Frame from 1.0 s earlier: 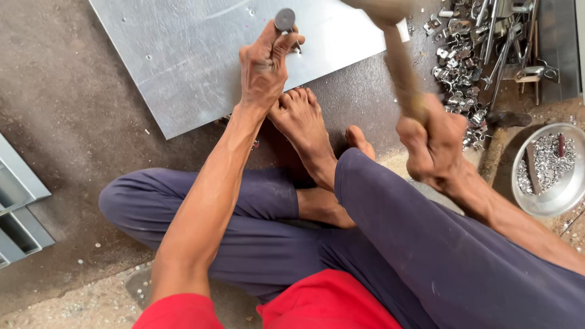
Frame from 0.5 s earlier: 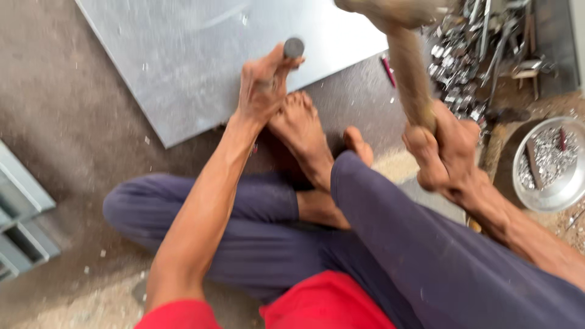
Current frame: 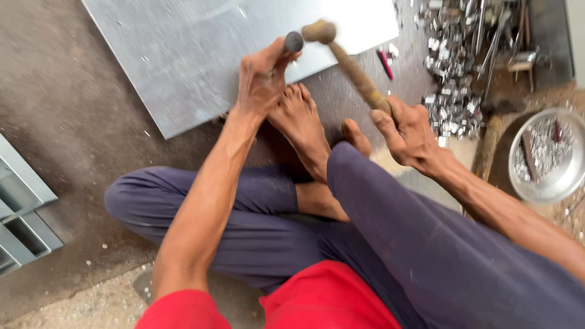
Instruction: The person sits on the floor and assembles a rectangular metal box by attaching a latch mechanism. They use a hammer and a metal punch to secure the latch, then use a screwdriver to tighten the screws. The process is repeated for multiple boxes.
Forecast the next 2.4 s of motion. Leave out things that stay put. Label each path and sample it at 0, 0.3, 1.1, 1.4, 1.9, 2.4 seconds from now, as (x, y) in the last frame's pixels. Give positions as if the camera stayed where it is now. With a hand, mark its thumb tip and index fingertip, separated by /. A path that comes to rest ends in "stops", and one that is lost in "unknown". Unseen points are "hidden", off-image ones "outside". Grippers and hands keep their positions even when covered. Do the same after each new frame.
wooden-handled hammer: (356, 75) outside (304, 58) (305, 50) (310, 33) outside
steel punch: (292, 48) (111, 92) (219, 8) (230, 8) (248, 11) (267, 3)
large galvanized metal sheet: (224, 50) (231, 38) (253, 45) stops
left hand: (288, 51)/(290, 40) (116, 87)/(115, 78) (222, 11)/outside (234, 9)/(230, 0) (252, 20)/(246, 10) (267, 15)/(266, 5)
right hand: (376, 113)/(388, 122) (399, 23)/(416, 18) (328, 94)/(332, 70) (333, 91)/(335, 75) (340, 83)/(339, 69) (389, 59)/(385, 67)

